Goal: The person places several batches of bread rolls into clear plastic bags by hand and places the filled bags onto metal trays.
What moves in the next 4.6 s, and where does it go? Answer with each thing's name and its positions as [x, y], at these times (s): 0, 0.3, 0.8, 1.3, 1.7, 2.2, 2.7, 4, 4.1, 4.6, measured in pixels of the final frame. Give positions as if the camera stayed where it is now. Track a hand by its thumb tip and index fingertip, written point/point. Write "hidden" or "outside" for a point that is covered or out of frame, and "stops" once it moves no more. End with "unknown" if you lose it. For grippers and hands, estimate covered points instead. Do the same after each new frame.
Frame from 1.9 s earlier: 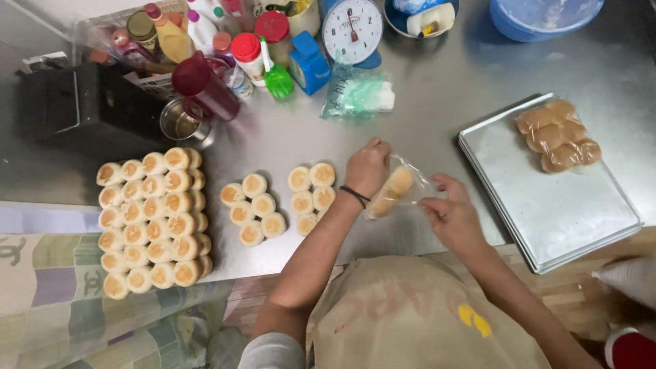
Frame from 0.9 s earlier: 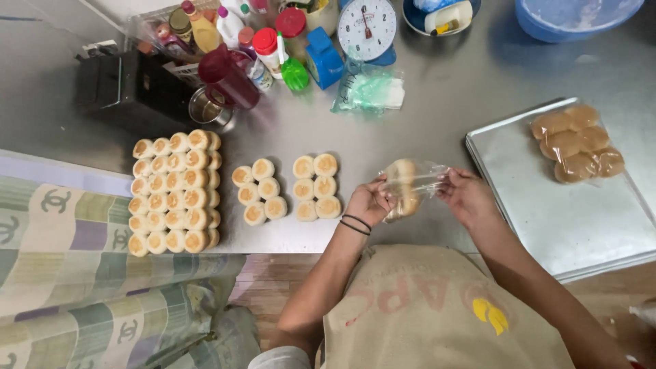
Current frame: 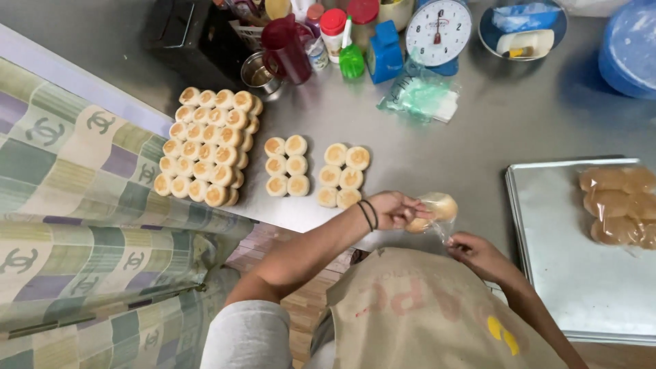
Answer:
clear bag of bread rolls: [433, 212] [421, 203] [417, 231] [409, 226] [422, 214] [419, 209] [419, 212] [432, 207] [446, 210] [570, 198]
left hand: [420, 204]/[424, 207] [429, 226]/[434, 219] [406, 213]/[410, 207] [409, 210]/[408, 216] [418, 212]/[422, 211] [411, 201]/[417, 205] [419, 205]/[415, 203] [433, 219]/[435, 189] [442, 225]/[451, 196] [531, 249]/[550, 235]
right hand: [449, 249]/[445, 249] [435, 221]/[431, 224] [418, 202]/[414, 206] [420, 211]/[415, 201] [427, 211]/[426, 211] [424, 216]/[422, 217] [429, 195]/[424, 195] [445, 204]/[440, 209] [459, 205]/[455, 211] [564, 259]/[565, 257]

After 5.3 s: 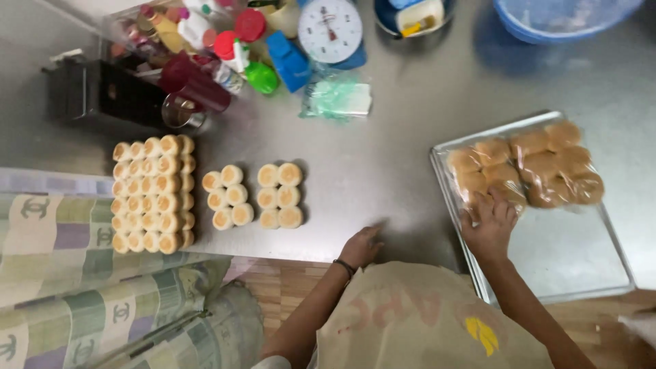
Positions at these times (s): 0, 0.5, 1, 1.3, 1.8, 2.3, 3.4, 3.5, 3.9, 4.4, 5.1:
clear plastic bag: hidden hidden hidden hidden [328, 125] [374, 133] [345, 209] [349, 213] [374, 230] [395, 203] [324, 216]
clear plastic bag: hidden hidden hidden hidden hidden hidden hidden hidden hidden [378, 167] [384, 92]
green packet of plastic bags: [336, 97] [336, 97] [332, 98] [323, 100] [333, 114] [317, 110] [312, 114] stops
left hand: [383, 247]/[381, 230] [325, 227]/[333, 221] [321, 185]/[324, 175] [335, 140]/[324, 110] [343, 138]/[338, 128] [322, 132]/[327, 108] [323, 196]/[328, 181] [334, 200]/[336, 197] [353, 215]/[342, 216] [305, 141]/[301, 147] [305, 198]/[298, 202]
right hand: [462, 209]/[471, 194] [371, 121]/[369, 115] [353, 116]/[351, 113] [341, 131]/[339, 127] [345, 119]/[342, 124] [416, 110]/[410, 111] [370, 191]/[368, 189] [375, 195]/[374, 194] [392, 201]/[389, 198] [430, 194]/[417, 194] [354, 189]/[349, 173]

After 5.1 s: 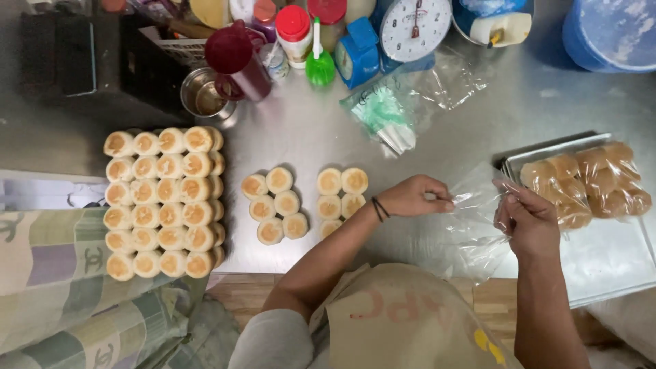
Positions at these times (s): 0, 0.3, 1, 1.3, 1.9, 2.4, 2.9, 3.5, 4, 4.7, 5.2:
batch of six bread rolls: [340, 203] [340, 203] [340, 203] [340, 203] [340, 203] [345, 200] [384, 213] [401, 225] stops
clear plastic bag: [474, 225] [481, 229] [498, 255] [479, 256] [365, 247] [373, 206] [416, 208] [433, 216] [400, 215] [407, 178] [398, 142]
left hand: [455, 207]/[435, 210] [448, 198]/[456, 192] [483, 234]/[484, 236] [455, 226]/[441, 242] [336, 218]/[330, 222] [329, 197]/[330, 196] [362, 209]/[358, 208] [395, 219]/[388, 217] [360, 197]/[362, 204] [365, 170]/[363, 165] [372, 158]/[375, 147]
right hand: [507, 197]/[500, 180] [512, 202]/[502, 186] [513, 215]/[503, 206] [500, 216]/[488, 208] [391, 210]/[383, 208] [394, 211]/[396, 198] [430, 229]/[439, 216] [405, 227]/[415, 201] [410, 213]/[410, 212] [450, 174]/[447, 163] [434, 134]/[433, 137]

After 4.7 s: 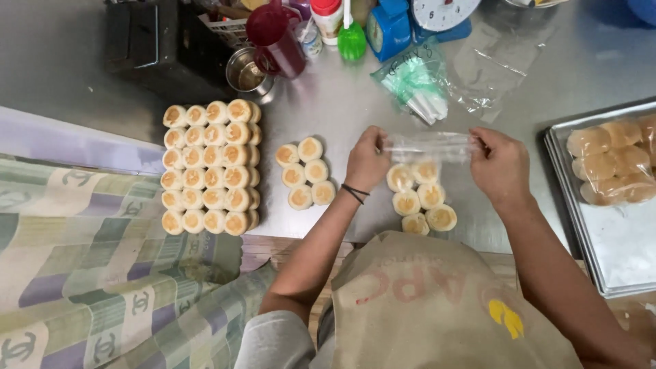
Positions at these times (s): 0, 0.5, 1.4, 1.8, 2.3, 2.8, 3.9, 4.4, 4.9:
batch of six bread rolls: [420, 198] [420, 198] [420, 198] [420, 198] [439, 208] [439, 167] [444, 179] [442, 175] [441, 172]
clear plastic bag: [430, 150] [421, 113] [428, 148] [434, 168] [440, 195] [440, 168] [444, 175] [440, 175] [440, 172]
left hand: [388, 143]/[387, 138] [393, 126]/[396, 116] [393, 189]/[395, 187] [403, 209]/[404, 214] [411, 221]/[414, 222] [406, 170]/[404, 168] [435, 156]/[431, 146] [425, 153]/[430, 145] [420, 148]/[423, 150]
right hand: [475, 144]/[472, 132] [461, 107]/[460, 109] [453, 183]/[451, 182] [458, 201]/[457, 204] [464, 238]/[462, 235] [484, 153]/[484, 155] [480, 186]/[476, 181] [472, 177]/[482, 184] [486, 165]/[478, 161]

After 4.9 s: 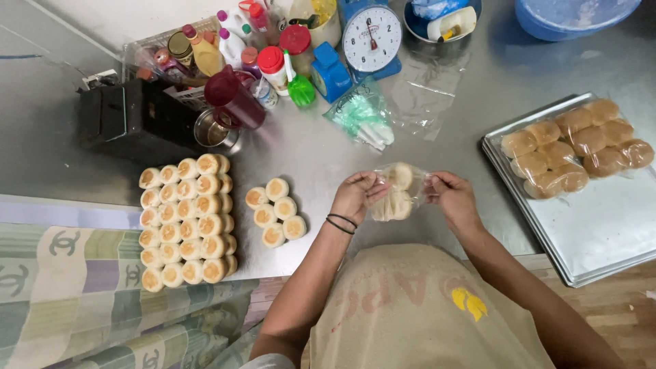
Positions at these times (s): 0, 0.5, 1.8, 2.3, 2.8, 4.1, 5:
batch of six bread rolls: [394, 192] [399, 188] [396, 195] [394, 207] [384, 201] [380, 210] [384, 215]
clear plastic bag: [396, 192] [399, 188] [398, 195] [394, 207] [386, 205] [380, 211] [384, 215]
left hand: [374, 174]/[377, 175] [362, 180]/[362, 176] [374, 208]/[373, 195] [372, 206]/[374, 212] [380, 220]/[387, 222] [381, 207]/[384, 208] [376, 208]/[373, 206]
right hand: [434, 179]/[427, 177] [427, 179]/[421, 180] [433, 183]/[433, 190] [403, 234]/[401, 236] [383, 215]/[385, 219] [390, 214]/[386, 210] [405, 209]/[404, 209]

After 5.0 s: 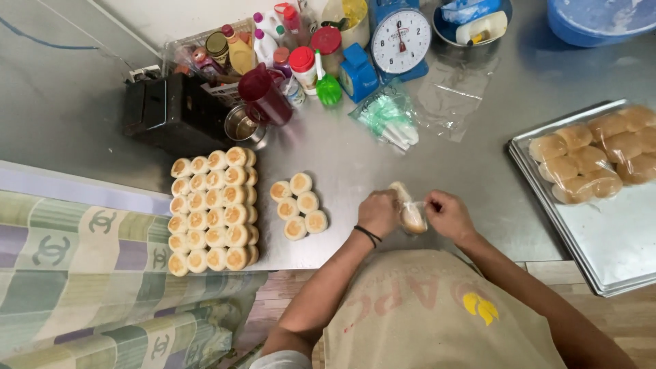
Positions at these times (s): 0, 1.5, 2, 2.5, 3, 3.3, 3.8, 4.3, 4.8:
batch of six bread rolls: [407, 208] [400, 215] [400, 207] [465, 213] outside outside outside stops
clear plastic bag: [407, 208] [400, 217] [400, 207] [467, 215] outside outside outside stops
clear plastic bag: [454, 94] [454, 94] [454, 94] [454, 94] [454, 94] [454, 94] [454, 94] [456, 108] [429, 214]
left hand: [398, 203]/[395, 202] [396, 208]/[403, 205] [402, 220]/[392, 191] [485, 246]/[499, 229] [447, 248]/[451, 233] [442, 248]/[441, 234] [425, 248]/[420, 253] [372, 244]/[372, 232] [416, 221]/[416, 201]
right hand: [428, 206]/[426, 206] [404, 208]/[402, 204] [415, 200]/[414, 204] [489, 208]/[481, 211] outside outside [536, 190]/[533, 186] [449, 154]/[453, 142] [429, 206]/[423, 208]

